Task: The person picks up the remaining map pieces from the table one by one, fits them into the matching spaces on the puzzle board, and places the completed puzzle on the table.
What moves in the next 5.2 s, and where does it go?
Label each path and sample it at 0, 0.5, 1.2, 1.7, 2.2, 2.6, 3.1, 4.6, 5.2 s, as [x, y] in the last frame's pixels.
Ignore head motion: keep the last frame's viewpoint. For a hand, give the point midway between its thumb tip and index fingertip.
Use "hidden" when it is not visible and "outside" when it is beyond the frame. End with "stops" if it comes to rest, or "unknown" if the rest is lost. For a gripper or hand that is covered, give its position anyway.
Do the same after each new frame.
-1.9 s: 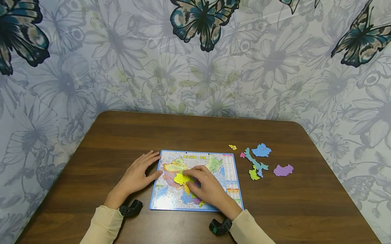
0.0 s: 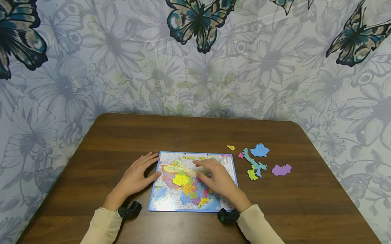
large purple map puzzle piece: [281, 170] [281, 170] [281, 170] [281, 170] [281, 170] [281, 170] [281, 170] [276, 162] [277, 162]
right hand: [194, 170] [209, 161] [237, 148] [261, 148] [277, 151] [287, 158] [289, 166] [280, 164] [281, 165]

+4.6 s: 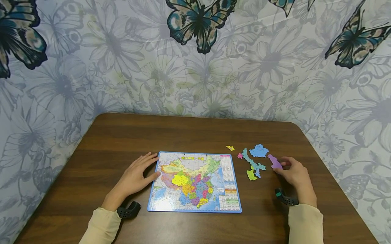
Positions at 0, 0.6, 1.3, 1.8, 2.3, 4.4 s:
large purple map puzzle piece: [276, 163] [276, 162] [276, 161] [276, 160] [275, 159] [260, 144]
right hand: [279, 164] [280, 165] [280, 165] [279, 163] [278, 162] [264, 147]

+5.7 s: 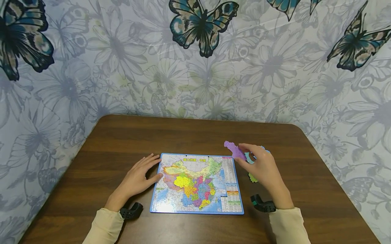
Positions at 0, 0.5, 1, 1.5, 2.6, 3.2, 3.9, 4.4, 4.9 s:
large purple map puzzle piece: [235, 150] [223, 156] [216, 161] [209, 164] [198, 177] [194, 183] [190, 194] [189, 195] [183, 198]
right hand: [239, 154] [226, 158] [218, 163] [211, 166] [197, 180] [193, 188] [191, 191] [191, 196] [188, 201]

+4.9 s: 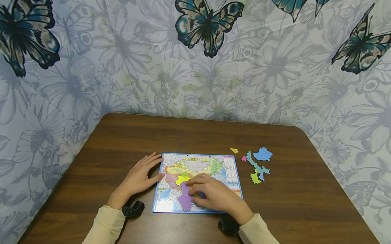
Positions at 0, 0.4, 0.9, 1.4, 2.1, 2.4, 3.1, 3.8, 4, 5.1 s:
large purple map puzzle piece: [185, 197] [181, 196] [177, 196] [176, 192] [174, 189] [173, 187] stops
right hand: [190, 200] [183, 196] [182, 194] [181, 196] [179, 195] [177, 194] [175, 193] [177, 193] [180, 193] [181, 194]

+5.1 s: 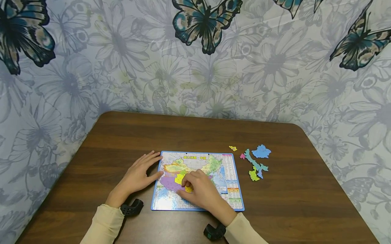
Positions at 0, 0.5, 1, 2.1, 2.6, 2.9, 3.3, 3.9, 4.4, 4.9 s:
right hand: [179, 192] [179, 192] [179, 192] [197, 175] [207, 167] [215, 161] [225, 153] [242, 146] [254, 144] [262, 143]

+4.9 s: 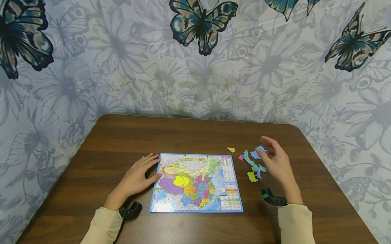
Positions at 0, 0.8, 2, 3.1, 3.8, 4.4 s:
right hand: [260, 144] [266, 146] [270, 153] [265, 155] [264, 156] [262, 157]

